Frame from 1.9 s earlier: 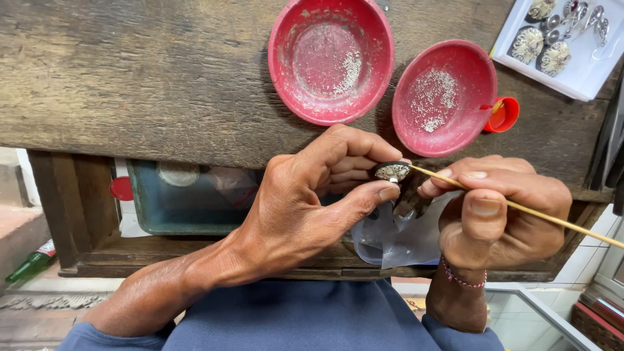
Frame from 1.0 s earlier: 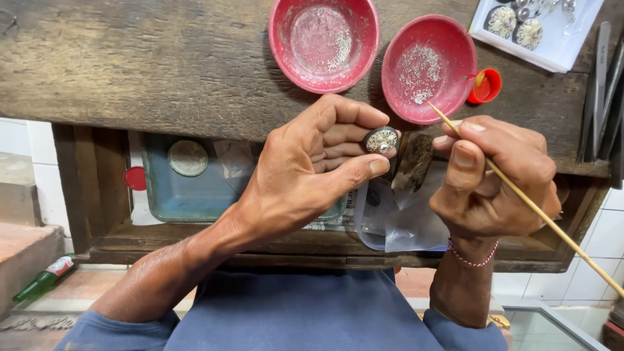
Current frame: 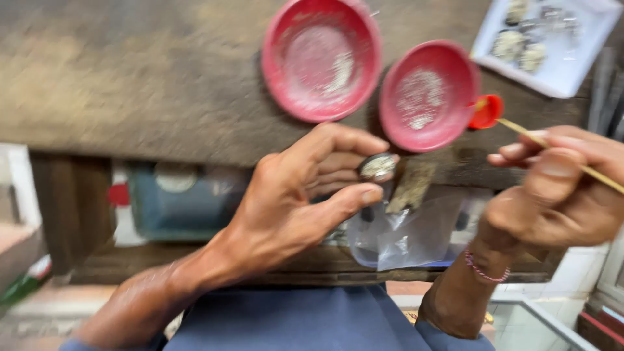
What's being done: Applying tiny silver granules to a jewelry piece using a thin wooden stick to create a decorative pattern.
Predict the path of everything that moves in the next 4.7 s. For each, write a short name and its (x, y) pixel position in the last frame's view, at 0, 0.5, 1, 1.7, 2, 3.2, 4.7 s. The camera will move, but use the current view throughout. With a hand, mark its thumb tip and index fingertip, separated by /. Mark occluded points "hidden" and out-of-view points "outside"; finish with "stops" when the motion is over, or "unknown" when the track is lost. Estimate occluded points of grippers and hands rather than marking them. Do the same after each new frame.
thin wooden stick: (567, 159) (609, 175) (605, 170) (573, 180) (514, 208) (494, 231) (490, 233)
right hand: (572, 143)/(556, 145) (547, 130)/(545, 132) (538, 120)/(535, 124) (550, 161)/(543, 156) (481, 190)/(482, 176) (437, 198)/(446, 188) (435, 193)/(436, 184)

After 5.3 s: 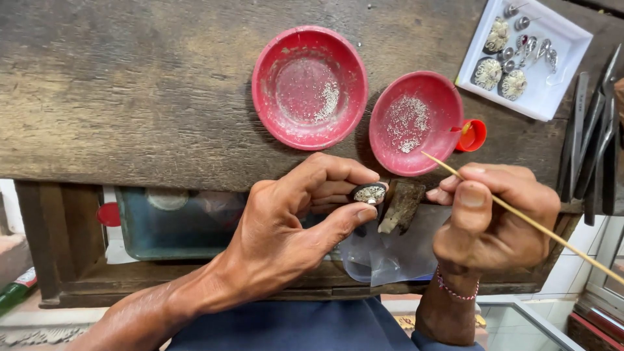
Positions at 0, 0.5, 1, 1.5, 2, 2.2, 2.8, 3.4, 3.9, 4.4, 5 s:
thin wooden stick: (524, 217) (505, 201) (500, 197) (502, 199) (496, 214) (487, 218) (482, 218) (480, 219) (479, 219) (491, 223) (581, 198)
right hand: (476, 176)/(470, 170) (451, 165)/(450, 159) (449, 165)/(449, 161) (447, 164)/(450, 162) (474, 202)/(467, 193) (456, 202)/(445, 193) (441, 200)/(438, 200) (440, 200)/(434, 198) (436, 199)/(433, 199) (457, 202)/(448, 197) (538, 158)/(534, 158)

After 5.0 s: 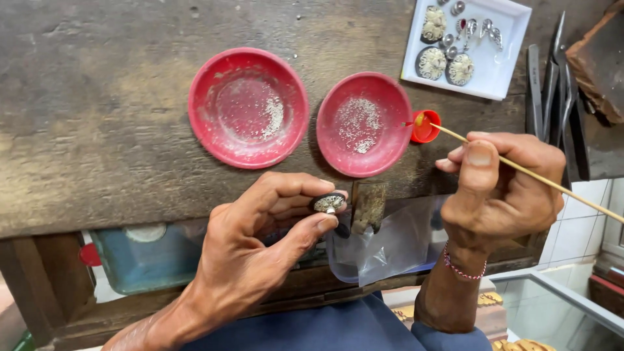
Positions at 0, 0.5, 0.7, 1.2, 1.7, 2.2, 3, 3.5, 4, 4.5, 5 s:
thin wooden stick: (533, 175) (527, 169) (526, 170) (524, 169) (502, 199) (438, 241) (435, 240) (435, 236) (433, 227) (438, 228) (466, 191)
right hand: (486, 141)/(485, 140) (469, 131)/(467, 136) (469, 130)/(467, 132) (472, 131)/(469, 133) (476, 182)/(470, 176) (388, 215)/(393, 204) (382, 216)/(384, 201) (385, 212)/(385, 199) (384, 207)/(389, 198) (387, 208)/(393, 199) (416, 160)/(418, 157)

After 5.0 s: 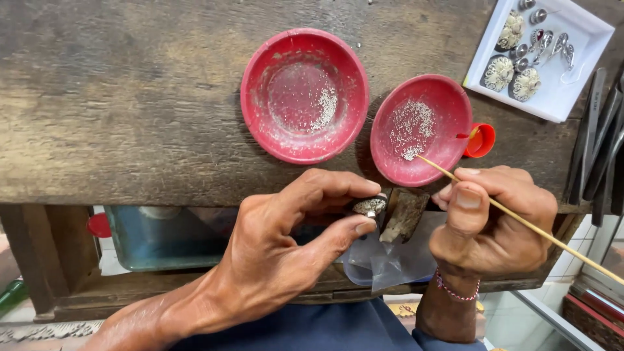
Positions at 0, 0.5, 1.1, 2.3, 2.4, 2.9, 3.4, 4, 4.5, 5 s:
thin wooden stick: (521, 219) (510, 210) (510, 209) (488, 236) (486, 236) (484, 235) (484, 236) (483, 239) (489, 249) (492, 255)
right hand: (471, 179)/(468, 174) (464, 174)/(460, 172) (462, 174)/(459, 172) (447, 212)/(437, 210) (446, 213)/(439, 212) (442, 215)/(436, 212) (444, 215)/(434, 213) (445, 221)/(443, 214) (442, 222)/(435, 213) (445, 223)/(444, 215)

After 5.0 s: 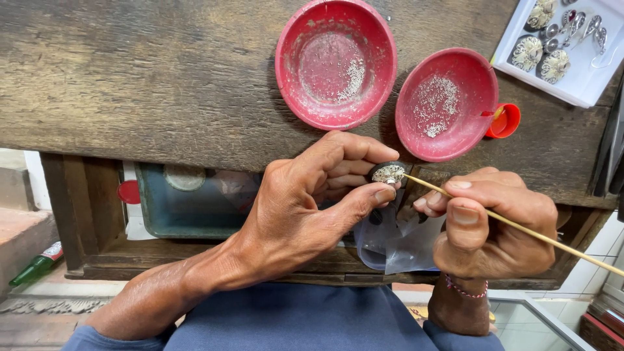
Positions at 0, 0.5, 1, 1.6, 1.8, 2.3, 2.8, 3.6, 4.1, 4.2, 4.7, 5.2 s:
thin wooden stick: (513, 224) (528, 220) (552, 218) (546, 212) (548, 204) (557, 197) (561, 178) outside (609, 186) (609, 185) (607, 185) (622, 184)
left hand: (389, 196)/(390, 158) (389, 198)/(393, 157) (390, 205)/(392, 149) (385, 201)/(389, 158) (387, 200)/(392, 158) (383, 200)/(390, 156) (387, 211)/(388, 161) (390, 206)/(390, 162) stops
right hand: (466, 192)/(464, 187) (488, 189)/(481, 183) (518, 174)/(512, 169) (514, 167)/(506, 164) (524, 167)/(518, 168) (534, 166)/(531, 164) (551, 154)/(543, 147) (588, 147)/(579, 153) (560, 138)/(552, 147) (558, 137)/(548, 145) (551, 135)/(546, 141) (585, 146)/(566, 146)

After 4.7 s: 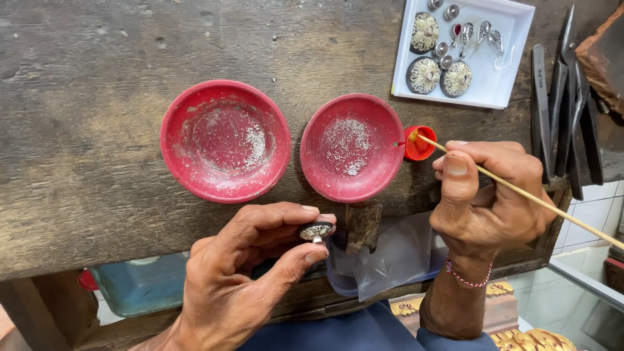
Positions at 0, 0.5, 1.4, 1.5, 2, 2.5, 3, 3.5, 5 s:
black oval jewelry piece with silver filigree: (317, 231) (316, 232) (302, 240) stops
thin wooden stick: (523, 193) (535, 191) (432, 247) (432, 251) (432, 268) (431, 284) (428, 294) (428, 297) (428, 289)
left hand: (322, 254)/(312, 213) (321, 258)/(311, 217) (311, 262)/(302, 222) stops
right hand: (461, 152)/(463, 154) (491, 161)/(484, 155) (393, 232)/(391, 217) (390, 235)/(389, 220) (384, 244)/(387, 228) (375, 253)/(378, 236) (369, 260)/(378, 242) (368, 259)/(380, 244) (374, 261)/(380, 244)

